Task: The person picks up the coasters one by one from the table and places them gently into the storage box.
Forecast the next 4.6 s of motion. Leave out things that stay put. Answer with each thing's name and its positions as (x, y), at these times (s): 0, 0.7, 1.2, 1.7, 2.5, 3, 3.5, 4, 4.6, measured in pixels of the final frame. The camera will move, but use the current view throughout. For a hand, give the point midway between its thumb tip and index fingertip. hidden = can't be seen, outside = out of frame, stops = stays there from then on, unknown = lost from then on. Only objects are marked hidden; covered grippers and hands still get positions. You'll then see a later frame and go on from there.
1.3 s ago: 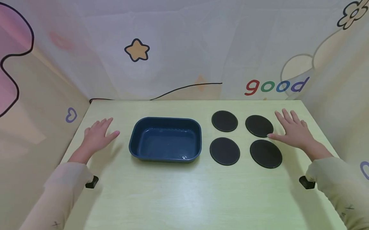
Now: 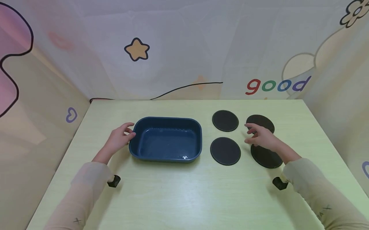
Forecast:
round black coaster: (225, 151) (225, 151) (225, 151) (225, 151) (225, 151) (224, 152) (225, 152) (229, 151) (229, 140)
right hand: (242, 131) (235, 138) (233, 140) (232, 142) (231, 143) (229, 144) (231, 143) (236, 140) (239, 131)

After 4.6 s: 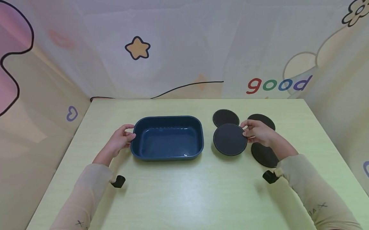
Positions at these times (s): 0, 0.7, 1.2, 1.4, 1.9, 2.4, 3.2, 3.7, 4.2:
round black coaster: (230, 139) (210, 127) (190, 127) (182, 129) (170, 133) (168, 139) (168, 142) stops
right hand: (240, 130) (222, 119) (203, 120) (196, 122) (184, 126) (181, 130) (182, 132) (188, 126) (206, 115)

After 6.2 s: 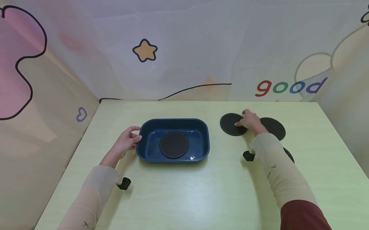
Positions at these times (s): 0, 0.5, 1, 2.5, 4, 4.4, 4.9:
round black coaster: (234, 125) (233, 124) (228, 126) (225, 126) (202, 120) (187, 127) (175, 135)
right hand: (238, 118) (238, 118) (234, 120) (235, 118) (215, 112) (199, 119) (188, 127)

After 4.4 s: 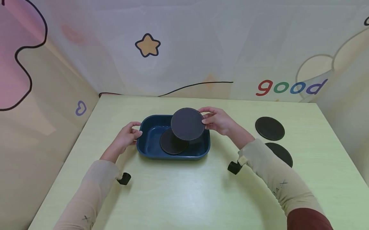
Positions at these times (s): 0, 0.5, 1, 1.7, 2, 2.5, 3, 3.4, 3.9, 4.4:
round black coaster: (188, 124) (175, 132) (174, 137) (174, 139) stops
right hand: (201, 117) (189, 125) (186, 129) (187, 130) (187, 131) (188, 130) (198, 131) (217, 130) (242, 131) (259, 131)

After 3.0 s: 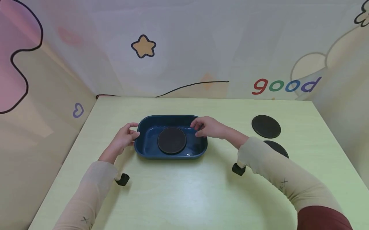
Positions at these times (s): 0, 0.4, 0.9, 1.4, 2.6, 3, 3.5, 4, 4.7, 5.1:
round black coaster: (276, 150) (276, 150) (276, 150) (276, 150) (273, 155) (273, 155) (272, 154) (271, 153) (269, 151) (261, 138)
right hand: (195, 130) (214, 129) (238, 129) (255, 130) (269, 141) (270, 143) (271, 141) (271, 140) (272, 138) (268, 127)

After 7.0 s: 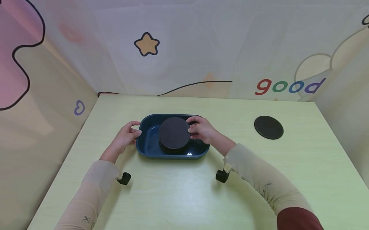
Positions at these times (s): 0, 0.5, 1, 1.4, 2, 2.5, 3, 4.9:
right hand: (189, 125) (186, 129) (187, 130) (189, 129) (205, 120) (235, 114) (253, 114) (269, 127)

